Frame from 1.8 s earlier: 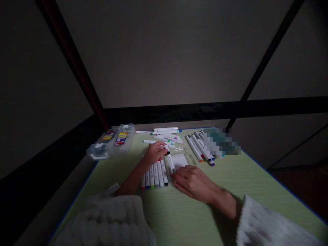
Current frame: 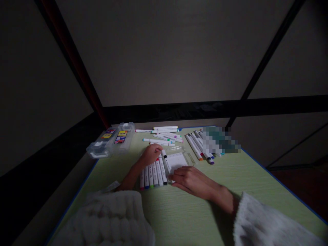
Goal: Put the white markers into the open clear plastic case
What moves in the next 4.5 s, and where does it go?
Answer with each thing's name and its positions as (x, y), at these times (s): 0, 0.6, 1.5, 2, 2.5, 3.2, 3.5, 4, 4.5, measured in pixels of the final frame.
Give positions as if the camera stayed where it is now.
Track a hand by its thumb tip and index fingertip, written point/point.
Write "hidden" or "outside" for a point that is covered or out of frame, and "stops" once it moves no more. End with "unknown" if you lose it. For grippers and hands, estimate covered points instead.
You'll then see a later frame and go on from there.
right hand: (172, 185)/(169, 181) (170, 188)/(167, 184) (169, 185)/(168, 182) (169, 188)/(169, 186) (170, 188)/(169, 186) (170, 188)/(167, 183) (170, 188)/(166, 180) (172, 190)/(166, 172) (173, 190)/(165, 172)

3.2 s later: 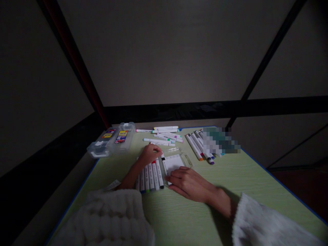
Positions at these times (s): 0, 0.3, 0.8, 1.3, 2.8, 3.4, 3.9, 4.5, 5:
left hand: (161, 153)/(162, 153) (161, 154)/(162, 153) (162, 157)/(162, 153) (162, 157)/(162, 153) (162, 157)/(162, 153) (162, 157)/(162, 154) (159, 156)/(159, 151) (154, 149)/(157, 144) (153, 149)/(156, 144)
right hand: (170, 188)/(167, 183) (170, 188)/(166, 180) (172, 190)/(165, 172) (172, 189)/(165, 172) (172, 189)/(165, 173) (171, 189)/(164, 174) (167, 192)/(161, 175) stops

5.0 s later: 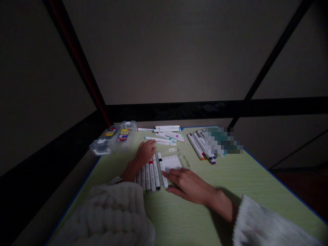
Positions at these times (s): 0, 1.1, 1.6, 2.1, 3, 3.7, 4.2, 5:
white marker with pale cap: (165, 143) (162, 145) (162, 146) (162, 146) (162, 146) (159, 140) (157, 136) (161, 138)
left hand: (155, 147)/(158, 142) (153, 147)/(155, 146) (152, 148)/(153, 148) (153, 149)/(152, 149) (153, 147)/(153, 148) (151, 140)/(150, 140) (152, 136)/(150, 137) (157, 138)/(155, 139)

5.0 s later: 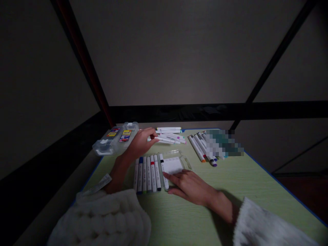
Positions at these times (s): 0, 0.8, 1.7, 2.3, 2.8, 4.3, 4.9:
white marker with pale cap: (162, 139) (170, 143) (179, 151) (179, 151) (181, 149) (181, 144) (176, 144)
left hand: (158, 139)/(156, 140) (162, 142)/(160, 143) (172, 150)/(169, 152) (173, 151)/(170, 152) (172, 152)/(170, 153) (173, 160)/(171, 156) (173, 159)/(173, 161)
right hand: (169, 192)/(163, 174) (171, 179)/(166, 167) (178, 173)/(174, 150) (177, 173)/(175, 150) (178, 173)/(174, 150) (177, 173)/(174, 151) (177, 173)/(172, 152)

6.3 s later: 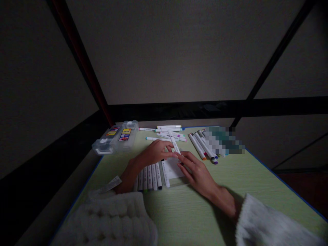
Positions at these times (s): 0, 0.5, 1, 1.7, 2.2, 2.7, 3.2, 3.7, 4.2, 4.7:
white marker with pale cap: (175, 145) (174, 145) (174, 145) (172, 146) (171, 148) (171, 151) (171, 153) (170, 157) (169, 162) (169, 164)
left hand: (176, 155)/(175, 151) (172, 145)/(171, 141) (173, 144)/(170, 133) (173, 146)/(169, 131) (173, 147)/(169, 132) (173, 151)/(170, 135) (173, 152)/(171, 138) (171, 156)/(170, 145) (170, 159)/(169, 150) (169, 161)/(167, 152)
right hand: (181, 166)/(172, 153) (180, 168)/(170, 157) (180, 168)/(170, 160) (179, 170)/(171, 163) (177, 171)/(169, 164) (174, 176)/(169, 168) (173, 178)/(169, 169) (171, 181)/(168, 172) (171, 185)/(167, 175) (171, 186)/(168, 178)

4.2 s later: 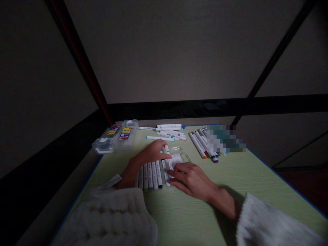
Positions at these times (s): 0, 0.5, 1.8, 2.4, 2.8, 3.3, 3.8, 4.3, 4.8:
white marker with pale cap: (169, 161) (169, 163) (169, 166) stops
left hand: (170, 158)/(169, 148) (169, 160)/(167, 151) (167, 161)/(168, 152) (167, 161)/(168, 152) (167, 161)/(168, 152) (167, 160)/(168, 152) (167, 161)/(169, 151) (159, 146)/(158, 140) (155, 146)/(151, 137)

